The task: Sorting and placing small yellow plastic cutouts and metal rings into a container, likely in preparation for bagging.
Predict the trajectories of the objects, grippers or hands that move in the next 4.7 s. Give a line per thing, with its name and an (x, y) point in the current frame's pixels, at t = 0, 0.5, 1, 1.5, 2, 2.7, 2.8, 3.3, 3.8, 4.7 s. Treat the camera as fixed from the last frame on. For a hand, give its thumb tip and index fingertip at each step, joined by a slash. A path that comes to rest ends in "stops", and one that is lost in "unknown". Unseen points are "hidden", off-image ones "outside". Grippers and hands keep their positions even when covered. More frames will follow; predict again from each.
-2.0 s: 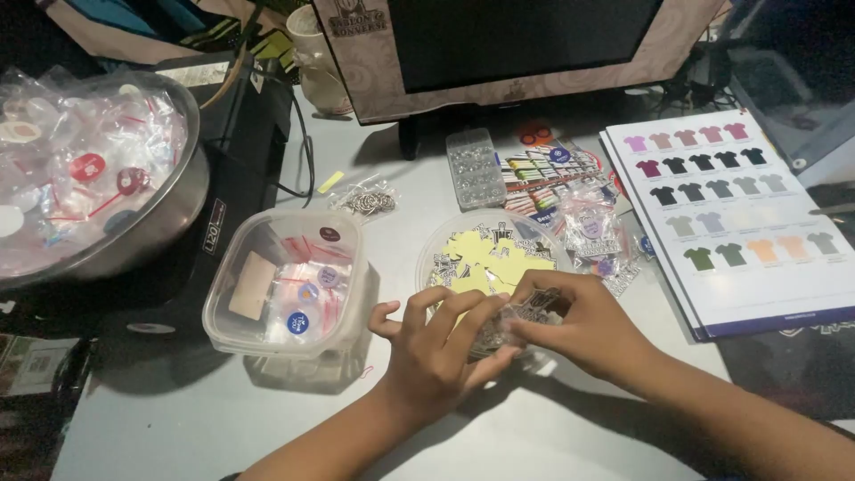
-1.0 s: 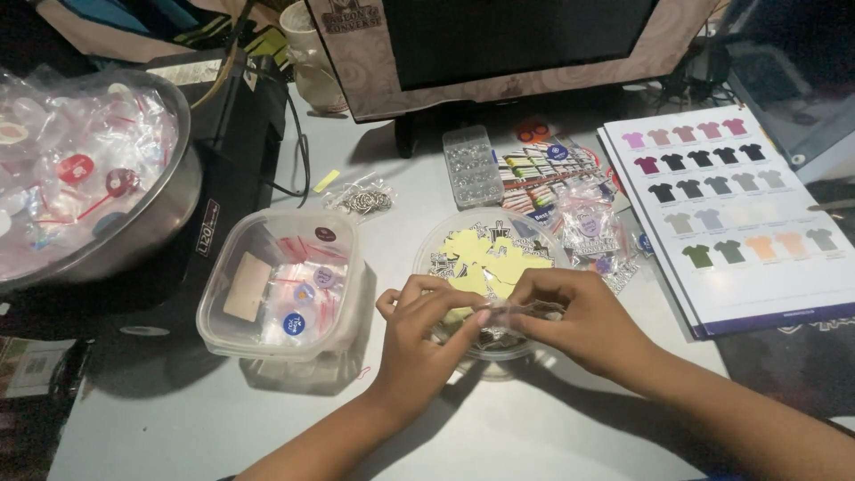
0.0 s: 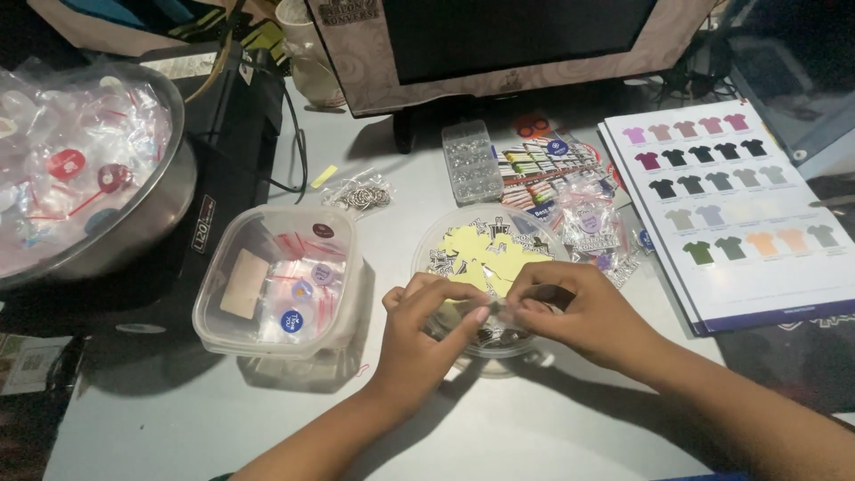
small zip bag with purple flower badge: (497, 318) (495, 317) (495, 328) (484, 321) (472, 310) (476, 308) (475, 309) (481, 306) (485, 309) (493, 332)
black-and-white lettered sticker with yellow backing: (502, 310) (501, 309) (512, 300) (522, 292) (533, 283) (517, 293) (517, 293) (520, 296) (506, 306) (506, 323)
left hand: (486, 314)/(486, 305) (486, 314)/(482, 306) (532, 356)/(508, 291) (504, 324)/(490, 291) (503, 321)/(480, 281) (501, 317)/(477, 277) (498, 312)/(475, 277) (503, 310)/(477, 275) (504, 311)/(483, 281) (515, 334)/(495, 305)
right hand: (504, 312)/(507, 318) (507, 302)/(500, 308) (503, 311)/(503, 314) (499, 311)/(498, 313) (549, 278)/(542, 265) (513, 304)/(513, 283) (514, 305)/(512, 278) (517, 302)/(517, 293) (515, 312)/(514, 310) (503, 316)/(510, 313)

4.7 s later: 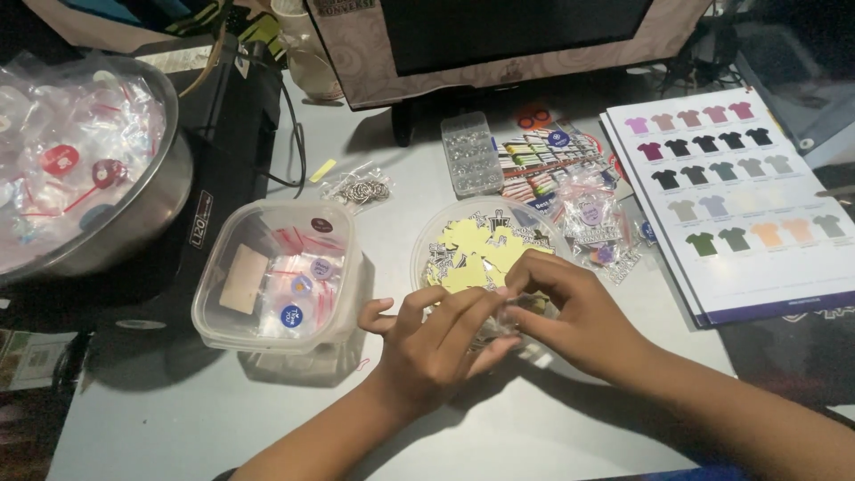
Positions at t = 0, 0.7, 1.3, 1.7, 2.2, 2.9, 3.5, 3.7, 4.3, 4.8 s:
small zip bag with purple flower badge: (492, 326) (484, 318) (495, 315) (494, 307) (495, 299) stops
black-and-white lettered sticker with yellow backing: (505, 317) (505, 304) (506, 307) (497, 298) (496, 291) (494, 295) (494, 296) (481, 284) (488, 284) (491, 288)
left hand: (513, 328)/(494, 298) (515, 331)/(487, 277) (489, 312)/(489, 312) (485, 306)/(487, 296) (479, 302)/(473, 263) (482, 305)/(480, 272) (480, 302)/(475, 272) (479, 303)/(473, 272) (473, 300)/(467, 286) (473, 301)/(462, 298)
right hand: (502, 309)/(509, 306) (499, 308)/(509, 300) (501, 317)/(513, 304) (508, 302)/(506, 300) (509, 296)/(518, 298) (507, 300)/(513, 297) (511, 302)/(508, 299) (516, 288)/(511, 284) (518, 291)/(519, 291) (514, 297)/(516, 297)

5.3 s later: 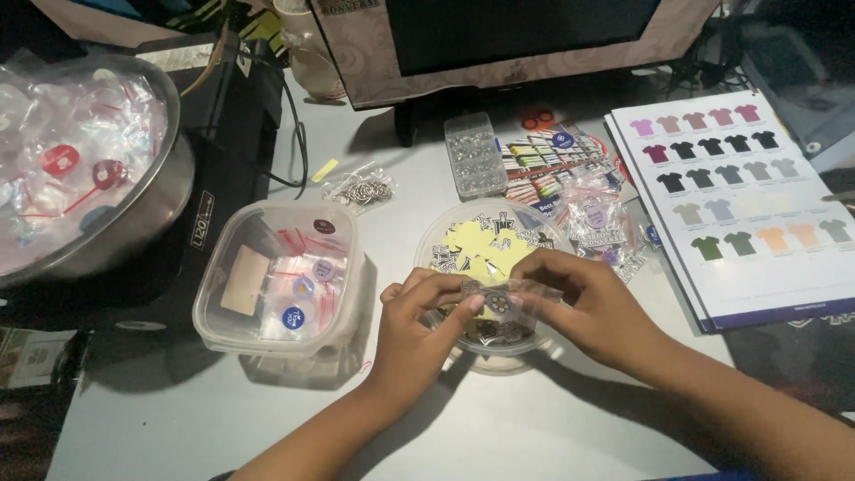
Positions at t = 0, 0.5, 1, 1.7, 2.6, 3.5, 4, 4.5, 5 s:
small zip bag with purple flower badge: (497, 302) (492, 301) (483, 290) (459, 289) (461, 291) (475, 296) (482, 298) (497, 305) (500, 315)
black-and-white lettered sticker with yellow backing: (493, 293) (488, 293) (492, 287) (524, 277) (521, 260) (506, 290) (507, 293) stops
left hand: (479, 304)/(473, 294) (476, 300)/(468, 287) (509, 330)/(466, 255) (473, 307)/(461, 254) (483, 312)/(470, 266) (483, 306)/(482, 270) (486, 308)/(487, 275) (494, 313)/(504, 283) (509, 319)/(509, 288)
right hand: (516, 301)/(512, 291) (510, 304)/(508, 299) (516, 294)/(513, 285) (513, 292)/(509, 263) (518, 282)/(524, 238) (515, 300)/(505, 264) (510, 304)/(499, 274) (517, 296)/(519, 297) (515, 309)/(524, 309)

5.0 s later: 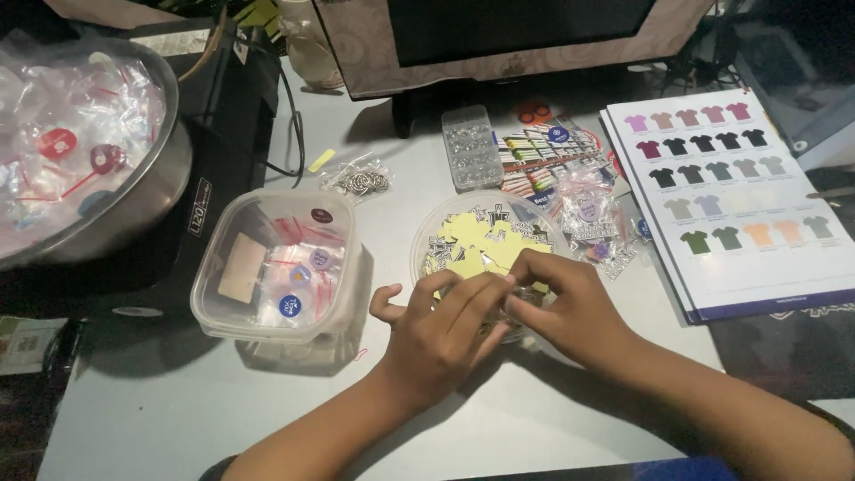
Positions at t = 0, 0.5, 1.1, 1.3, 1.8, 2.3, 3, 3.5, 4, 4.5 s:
small zip bag with purple flower badge: (494, 305) (489, 298) (490, 284) (492, 284) (494, 294) (494, 294) (489, 301) (487, 301) (498, 288) (505, 285)
black-and-white lettered sticker with yellow backing: (501, 290) (497, 289) (482, 275) (484, 277) (490, 284) (492, 286) (486, 293) (486, 295) (490, 281) (495, 278)
left hand: (503, 309)/(503, 279) (501, 310)/(490, 272) (468, 287)/(466, 254) (472, 291)/(470, 270) (480, 296)/(480, 266) (482, 297)/(482, 261) (477, 293)/(480, 289) (477, 295)/(475, 293) (480, 297)/(476, 276) (479, 296)/(474, 288)
right hand: (509, 299)/(517, 299) (503, 299)/(499, 292) (512, 282)/(505, 266) (509, 284)/(506, 268) (509, 292)/(500, 267) (509, 293)/(515, 287) (504, 309)/(503, 296) (504, 311)/(505, 298) (513, 293)/(517, 284) (515, 294)/(516, 277)

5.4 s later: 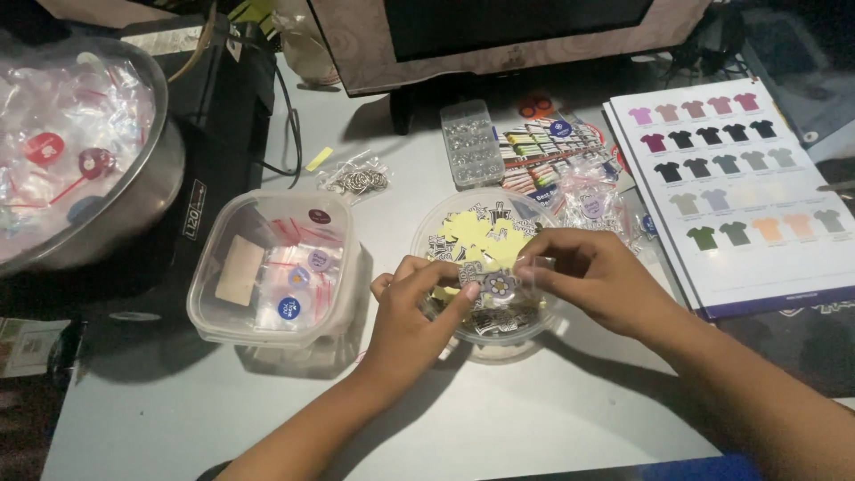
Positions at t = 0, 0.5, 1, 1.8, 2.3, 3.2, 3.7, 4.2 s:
small zip bag with purple flower badge: (500, 282) (498, 285) (499, 287) (485, 276) (491, 300) (488, 309) (494, 302) (587, 189)
black-and-white lettered sticker with yellow backing: (484, 277) (483, 279) (489, 290) (472, 279) hidden hidden hidden (585, 202)
left hand: (473, 291)/(460, 282) (474, 294)/(472, 265) (474, 291)/(470, 284) (464, 286)/(454, 267) (485, 303)/(480, 297) (484, 306)/(478, 306) (493, 310)/(489, 303) (457, 311)/(459, 296)
right hand: (520, 280)/(513, 270) (516, 283)/(507, 278) (516, 276)/(511, 277) (558, 220)/(525, 240) (500, 306)/(493, 293) (500, 305)/(498, 299) (506, 300)/(499, 292) (621, 171)/(608, 156)

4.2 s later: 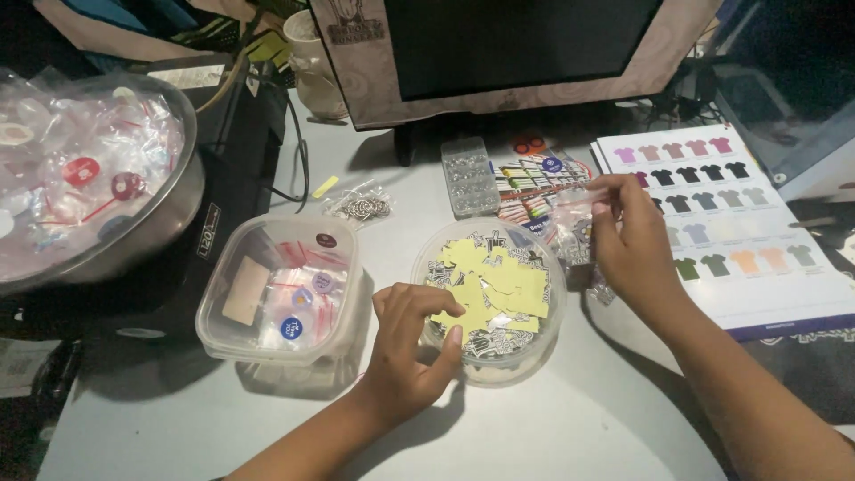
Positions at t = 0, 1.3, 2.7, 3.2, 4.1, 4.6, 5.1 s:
small zip bag with purple flower badge: (574, 220) (577, 241) stops
black-and-white lettered sticker with yellow backing: (572, 232) (573, 250) stops
small zip bag with purple lettered badge: (322, 282) (310, 274) (493, 290) (480, 293) (489, 290) (489, 297) (482, 301)
left hand: (454, 332)/(455, 317) (314, 258)/(307, 256) (503, 310)/(501, 260) (494, 308)/(487, 265) (483, 283)/(475, 296) (510, 322)/(491, 264) (501, 317)/(498, 266)
right hand: (604, 205)/(591, 191) (509, 352)/(524, 329) (515, 285)/(514, 276) (498, 316)/(497, 290) (521, 290)/(515, 287) (515, 301)/(498, 292) (509, 317)/(489, 291)

